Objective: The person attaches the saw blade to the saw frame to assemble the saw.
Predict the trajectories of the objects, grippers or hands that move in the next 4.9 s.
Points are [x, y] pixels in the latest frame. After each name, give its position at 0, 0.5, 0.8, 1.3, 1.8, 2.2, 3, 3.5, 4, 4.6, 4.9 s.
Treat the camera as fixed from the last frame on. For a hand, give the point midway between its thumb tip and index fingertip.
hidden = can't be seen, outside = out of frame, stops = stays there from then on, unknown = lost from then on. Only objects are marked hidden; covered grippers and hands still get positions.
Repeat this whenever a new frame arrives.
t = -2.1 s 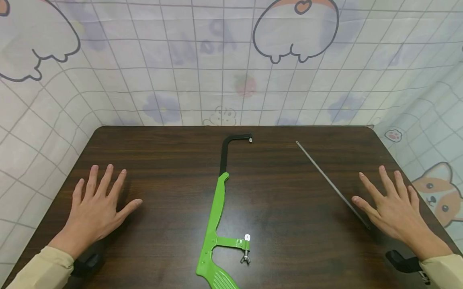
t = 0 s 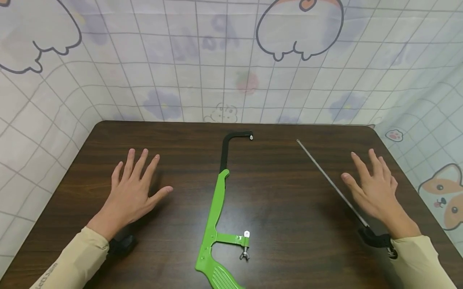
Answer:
right hand: [344, 161] [341, 158] [340, 154] [334, 156] [330, 161] [327, 171] [328, 182] [330, 188] [334, 188] stops

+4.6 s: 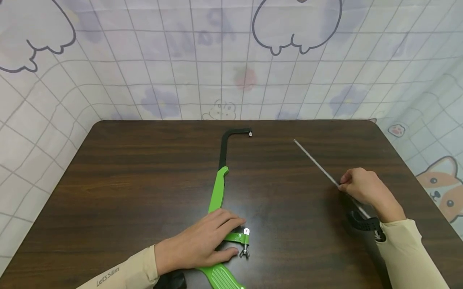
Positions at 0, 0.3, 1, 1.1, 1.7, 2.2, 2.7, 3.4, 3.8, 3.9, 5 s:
thin silver saw blade: [333, 181] [334, 182] [334, 182] [334, 182] [326, 174] [326, 165] [318, 171] [306, 174] [304, 174] [303, 174] [292, 175]
right hand: [336, 185] [336, 186] [336, 186] [336, 186] [325, 179] [322, 171] [315, 174] [304, 174] [302, 175] [301, 175] [289, 178]

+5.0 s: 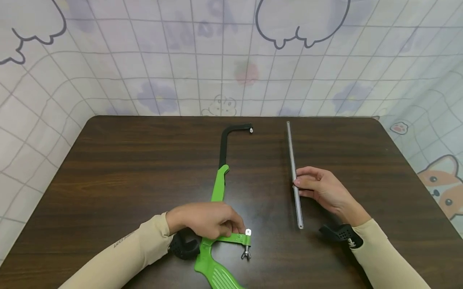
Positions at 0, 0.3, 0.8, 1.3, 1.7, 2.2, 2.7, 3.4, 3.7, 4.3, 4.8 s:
thin silver saw blade: [294, 175] [288, 175] [275, 175] [267, 176] [262, 178] [258, 178] [258, 178] [258, 179] [259, 179] [255, 179] [253, 180]
left hand: [237, 230] [235, 230] [233, 231] [233, 231] [233, 231] [233, 231] [233, 232] [233, 232] [234, 232] [236, 239] [238, 241]
right hand: [291, 177] [285, 178] [274, 178] [266, 179] [262, 179] [259, 179] [259, 180] [258, 180] [258, 180] [255, 181] [253, 182]

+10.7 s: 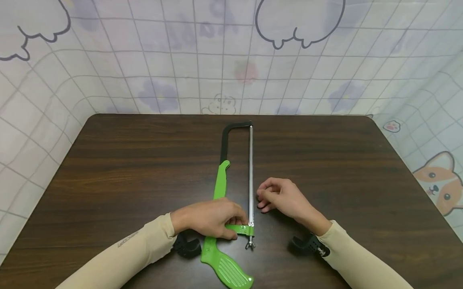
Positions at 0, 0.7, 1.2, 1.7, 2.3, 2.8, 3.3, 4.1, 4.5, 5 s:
right hand: [257, 191] [257, 202] [258, 212] [261, 220] [261, 220] [261, 220] [260, 227] [257, 231] stops

